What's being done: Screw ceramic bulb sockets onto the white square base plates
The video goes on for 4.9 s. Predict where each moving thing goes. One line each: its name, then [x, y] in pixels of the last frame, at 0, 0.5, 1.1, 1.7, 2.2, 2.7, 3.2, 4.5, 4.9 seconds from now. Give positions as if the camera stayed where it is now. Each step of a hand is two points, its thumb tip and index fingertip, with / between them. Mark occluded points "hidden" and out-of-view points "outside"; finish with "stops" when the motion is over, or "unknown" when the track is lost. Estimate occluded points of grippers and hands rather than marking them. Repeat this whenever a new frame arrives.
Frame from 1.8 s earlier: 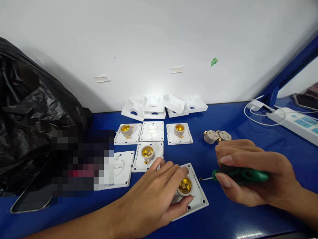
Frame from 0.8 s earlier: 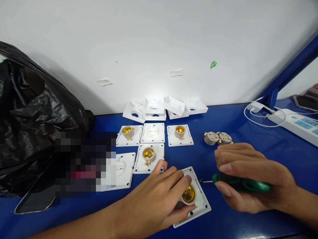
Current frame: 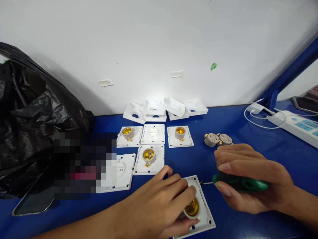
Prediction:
green and black screwdriver: [237, 182] [236, 184] [237, 189] [236, 188] [236, 188] [237, 188] [237, 190] [236, 190] [230, 184]
left hand: [200, 225]/[194, 199] [199, 222]/[194, 200] [199, 221]/[193, 199] [198, 221]/[194, 199] [199, 220]/[195, 199] [199, 220]/[194, 199] [198, 222]/[195, 199] [197, 219]/[194, 196] [199, 223]/[195, 201]
right hand: [215, 178]/[220, 176] [213, 180]/[219, 179] [216, 183]/[219, 184] [214, 182]/[217, 184] [214, 183]/[218, 182] [217, 184]/[219, 183] [217, 183]/[218, 183] [214, 183]/[216, 183] [209, 182]/[211, 177]

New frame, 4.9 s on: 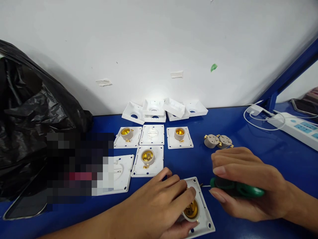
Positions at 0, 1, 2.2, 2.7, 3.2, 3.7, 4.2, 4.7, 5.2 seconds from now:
green and black screwdriver: [234, 188] [232, 193] stops
left hand: [200, 228]/[195, 205] [199, 225]/[195, 207] [198, 221]/[196, 198] stops
right hand: [211, 185]/[213, 180] [211, 185]/[224, 198] [208, 194]/[213, 200] [220, 186]/[217, 197] [219, 188]/[218, 199] [217, 197]/[218, 198] [216, 203]/[219, 201] [214, 199]/[219, 198] [215, 198]/[219, 201]

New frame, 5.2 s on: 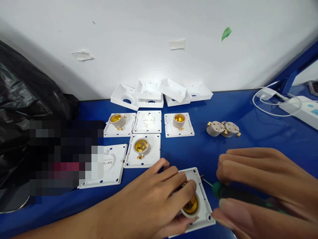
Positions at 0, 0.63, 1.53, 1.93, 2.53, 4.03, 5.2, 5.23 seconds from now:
green and black screwdriver: [242, 197] [242, 198] [244, 211] hidden hidden [279, 208] [232, 155] [232, 155]
white square base plate with ceramic bulb socket: [189, 202] [189, 202] [190, 201] [190, 200] [190, 200] [189, 202] [187, 196] [187, 196]
left hand: [199, 219]/[194, 193] [200, 215]/[196, 192] [198, 210]/[193, 191] [199, 211]/[194, 191] [196, 211]/[192, 193] [193, 210]/[189, 190] [191, 205]/[189, 184] [191, 206]/[189, 184]
right hand: [221, 199]/[225, 203] [217, 205]/[223, 201] [219, 210]/[213, 191] unknown

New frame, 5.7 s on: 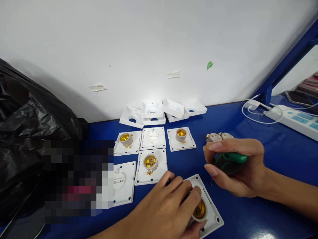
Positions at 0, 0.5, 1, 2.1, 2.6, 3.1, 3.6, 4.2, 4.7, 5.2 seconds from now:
green and black screwdriver: [228, 163] [227, 162] [227, 164] [233, 155] [235, 162] [234, 161] [233, 162] [281, 104] [241, 134] [246, 161]
white square base plate with ceramic bulb socket: [198, 208] [198, 208] [197, 186] [194, 183] [198, 190] [197, 192] [196, 190] [195, 195] [197, 196] [198, 200]
small screw: [211, 184] [211, 184] hidden hidden hidden hidden hidden [241, 148] [214, 195] [203, 210]
left hand: [203, 219]/[199, 196] [205, 220]/[200, 197] [194, 195]/[196, 178] [193, 187]/[197, 170] [197, 196]/[201, 184] [193, 200]/[201, 186] [195, 199]/[201, 184] [197, 202]/[197, 185] [200, 207]/[198, 188] [203, 211]/[197, 191]
right hand: [205, 168]/[209, 151] [204, 168]/[210, 150] [205, 170]/[211, 153] [211, 154]/[217, 141] [212, 160]/[219, 148] [209, 158]/[216, 146] [211, 159]/[219, 149] [272, 87]/[285, 83] [233, 113]/[243, 108] [230, 147]/[251, 138]

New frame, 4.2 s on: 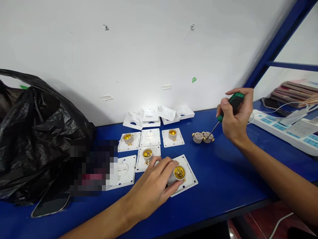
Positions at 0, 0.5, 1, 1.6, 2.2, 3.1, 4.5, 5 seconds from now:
green and black screwdriver: [228, 110] [201, 128] [200, 142] [199, 149] [197, 153] [197, 154] [194, 157] [195, 156]
small screw: [207, 139] [184, 165] [176, 171] [175, 171] [174, 174] [174, 172] [173, 172] hidden
left hand: [181, 181]/[181, 168] [183, 184]/[181, 171] [185, 186]/[181, 173] stops
right hand: [222, 100]/[228, 97] [196, 116]/[202, 112] [193, 135]/[201, 129] [190, 145]/[201, 137] [185, 151]/[193, 142] [183, 153]/[192, 142] [184, 156]/[187, 147] [183, 155]/[188, 147]

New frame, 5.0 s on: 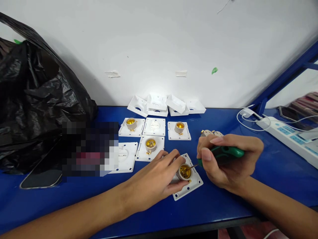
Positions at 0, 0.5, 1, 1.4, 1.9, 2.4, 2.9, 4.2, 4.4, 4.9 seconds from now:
green and black screwdriver: [218, 156] [211, 150] [203, 144] [202, 146] [208, 153] [206, 152] [206, 154] [203, 149] [203, 150] [201, 152]
right hand: [197, 152]/[214, 144] [192, 152]/[208, 136] [182, 155]/[197, 124] [187, 157]/[201, 125] [194, 158]/[205, 132] [202, 161]/[212, 132] [205, 165]/[208, 134] [205, 159]/[214, 134] [207, 162]/[214, 136] [202, 166]/[211, 138]

